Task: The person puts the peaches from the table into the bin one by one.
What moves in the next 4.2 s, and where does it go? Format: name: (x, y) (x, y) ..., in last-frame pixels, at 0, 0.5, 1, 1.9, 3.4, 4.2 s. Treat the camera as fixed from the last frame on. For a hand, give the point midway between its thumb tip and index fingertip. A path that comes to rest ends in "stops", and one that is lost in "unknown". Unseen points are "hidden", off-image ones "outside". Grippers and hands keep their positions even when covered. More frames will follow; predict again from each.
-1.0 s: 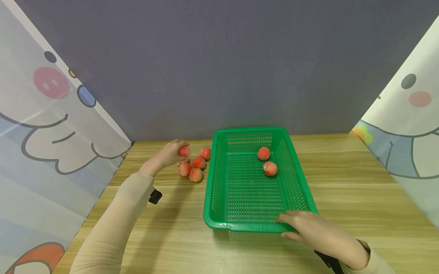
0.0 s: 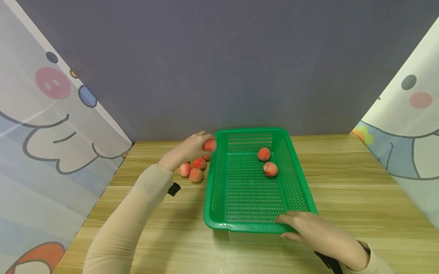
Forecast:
red-pink peach: (209, 145) (228, 146) (246, 149) (273, 165) (278, 187) (277, 189)
left hand: (212, 146) (233, 148) (252, 152) (279, 169) (283, 194) (284, 193)

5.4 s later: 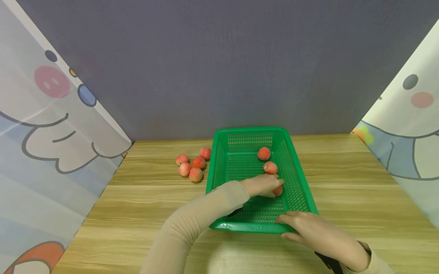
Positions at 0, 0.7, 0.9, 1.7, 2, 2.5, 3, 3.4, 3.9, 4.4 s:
left hand: (282, 194) (283, 192) (284, 192) (287, 184) (283, 178) (270, 167) (243, 153) (220, 150) (199, 154) (195, 164)

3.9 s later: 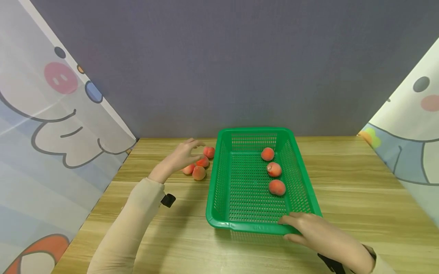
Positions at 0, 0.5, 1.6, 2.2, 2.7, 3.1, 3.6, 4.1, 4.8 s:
orange-red peach: (199, 174) (199, 174) (199, 174) (200, 174) (200, 174) (199, 173) (197, 169) (199, 164) (205, 158)
left hand: (203, 153) (198, 162) (200, 174) (203, 176) (204, 175) (201, 177) (198, 169) (201, 169) (208, 160)

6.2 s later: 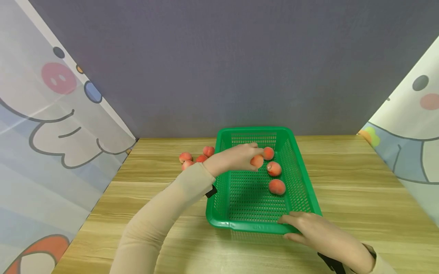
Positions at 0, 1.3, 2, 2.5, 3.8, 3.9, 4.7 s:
orange-red peach: (257, 161) (280, 187) (281, 201) (282, 206) stops
left hand: (262, 165) (286, 197) (286, 208) (288, 214) (290, 222) (290, 222) (289, 217)

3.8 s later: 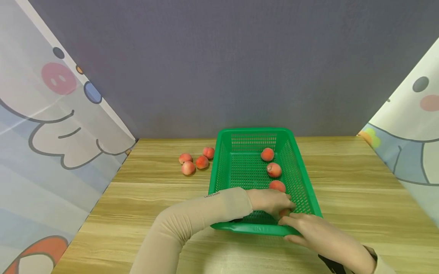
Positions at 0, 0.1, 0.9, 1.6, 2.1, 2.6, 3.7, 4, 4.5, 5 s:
left hand: (290, 223) (290, 224) (289, 218) (277, 193) (260, 175) (236, 161) (191, 156) (190, 160) (189, 164) (189, 167)

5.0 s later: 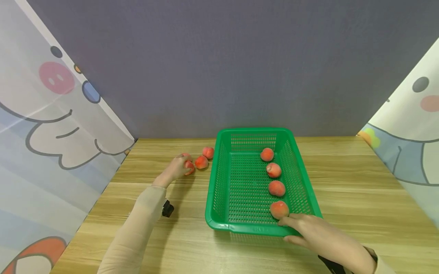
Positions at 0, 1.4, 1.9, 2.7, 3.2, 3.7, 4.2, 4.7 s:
pale pink peach: (188, 167) (187, 166) (193, 155) (207, 144) (221, 139) (235, 136) (243, 140) (247, 147)
left hand: (189, 167) (189, 169) (195, 159) (209, 147) (225, 140) (240, 138) (245, 145) (250, 149)

